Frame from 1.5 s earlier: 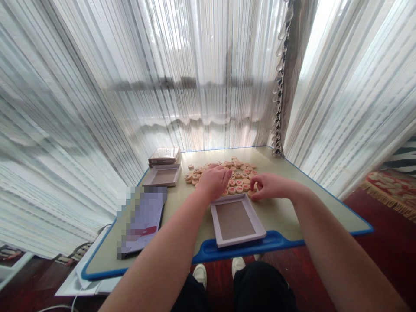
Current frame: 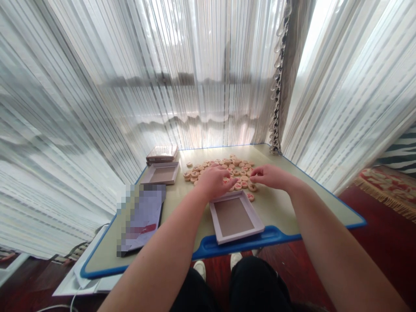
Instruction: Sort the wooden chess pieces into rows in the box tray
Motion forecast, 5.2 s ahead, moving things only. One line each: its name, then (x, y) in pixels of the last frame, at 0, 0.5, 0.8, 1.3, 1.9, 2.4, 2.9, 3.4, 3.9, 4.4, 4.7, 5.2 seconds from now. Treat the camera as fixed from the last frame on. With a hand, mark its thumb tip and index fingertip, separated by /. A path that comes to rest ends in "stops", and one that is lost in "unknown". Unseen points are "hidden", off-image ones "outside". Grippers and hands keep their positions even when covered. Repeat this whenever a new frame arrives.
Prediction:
left hand: (239, 180)/(231, 182) (237, 179)/(230, 182) (236, 179)/(229, 181) (236, 179)/(230, 181) (235, 178)/(229, 181) (235, 179)/(230, 181) (235, 179)/(230, 182) (235, 180)/(229, 182) (235, 179)/(230, 182) (237, 180)/(230, 183) (236, 180)/(230, 184) (218, 172)/(222, 170)
right hand: (251, 179)/(252, 182) (254, 178)/(253, 178) (253, 178)/(253, 181) (244, 176)/(246, 176) (245, 178)/(245, 175) (252, 173)/(253, 172) (251, 173)/(254, 175) (251, 172)/(253, 178) (254, 165)/(252, 161) (244, 167)/(243, 162) (243, 168)/(241, 166) (240, 172)/(235, 169)

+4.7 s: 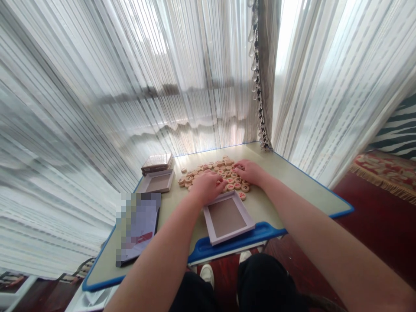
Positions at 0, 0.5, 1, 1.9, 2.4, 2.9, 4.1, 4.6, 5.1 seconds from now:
left hand: (227, 182)/(222, 186) (209, 176)/(214, 174) (201, 179)/(211, 175) (206, 179)/(213, 178) (209, 179)/(215, 181) (216, 180)/(219, 185) stops
right hand: (234, 169)/(232, 167) (232, 174)/(227, 171) (229, 164)/(226, 158) (226, 167)/(224, 168) (228, 166)/(227, 167) (229, 166)/(228, 167) (235, 176)/(235, 176) (236, 172)/(236, 171) (231, 171)/(228, 172)

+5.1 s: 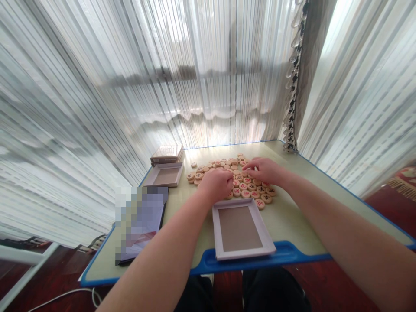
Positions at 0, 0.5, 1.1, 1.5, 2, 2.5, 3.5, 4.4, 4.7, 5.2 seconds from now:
left hand: (230, 179)/(231, 185) (230, 180)/(231, 185) (230, 179)/(231, 185) (229, 177)/(236, 180) (228, 176)/(236, 175) (231, 174)/(237, 171) (201, 168)/(210, 158) (212, 168)/(218, 161) (227, 170)/(224, 166) (223, 170)/(222, 173)
right hand: (248, 171)/(243, 172) (246, 175)/(243, 173) (249, 173)/(245, 176) (257, 181)/(254, 180) (255, 183)/(252, 180) (255, 175)/(251, 176) (238, 178)/(233, 175) (237, 172)/(233, 172) (238, 171)/(233, 169) (238, 174)/(237, 169)

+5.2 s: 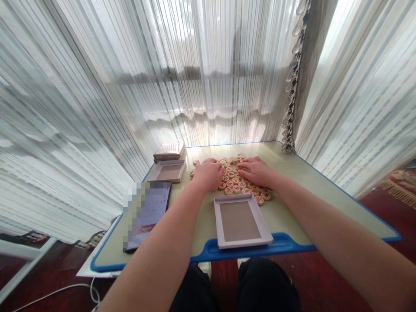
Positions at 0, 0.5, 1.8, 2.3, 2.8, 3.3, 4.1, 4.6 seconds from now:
left hand: (224, 167)/(222, 171) (222, 170)/(222, 172) (207, 165)/(214, 164) (218, 173)/(228, 172) (217, 171)/(222, 168) (217, 170)/(222, 168) (211, 170)/(217, 165) (211, 170)/(216, 166)
right hand: (238, 172)/(236, 167) (236, 171)/(233, 167) (250, 161)/(242, 159) (240, 170)/(236, 167) (236, 173)/(233, 169) (235, 170)/(234, 175) (236, 163)/(233, 159) (232, 169)/(229, 167)

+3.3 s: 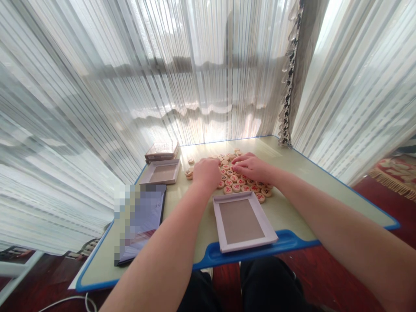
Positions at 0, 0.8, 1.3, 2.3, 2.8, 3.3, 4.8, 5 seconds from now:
left hand: (215, 169)/(219, 166) (208, 169)/(214, 163) (208, 169)/(213, 164) (209, 172)/(213, 167) (209, 172)/(213, 168) (207, 170)/(212, 168) (222, 163)/(224, 160) (225, 162)/(225, 159)
right hand: (234, 168)/(232, 172) (234, 160)/(231, 156) (230, 166)/(227, 164) (234, 166)/(230, 165) (233, 165)/(230, 164) (237, 162)/(234, 164) (231, 165)/(229, 158) (229, 166)/(227, 161)

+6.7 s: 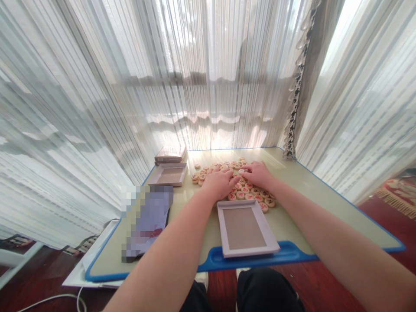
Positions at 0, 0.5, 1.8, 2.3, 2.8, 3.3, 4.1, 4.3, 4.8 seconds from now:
left hand: (240, 178)/(236, 176) (241, 177)/(238, 175) (221, 174)/(227, 169) (224, 171)/(226, 166) (225, 173)/(227, 172) (217, 175)/(216, 169) (202, 181)/(205, 177) (204, 178)/(206, 177) (197, 179)/(195, 174)
right hand: (241, 171)/(240, 170) (242, 170)/(240, 170) (233, 170)/(236, 174) (234, 169)/(234, 168) (235, 166)/(230, 166) (242, 163)/(238, 160) (234, 168)/(232, 169) (233, 169)/(231, 169) (231, 171)/(228, 169)

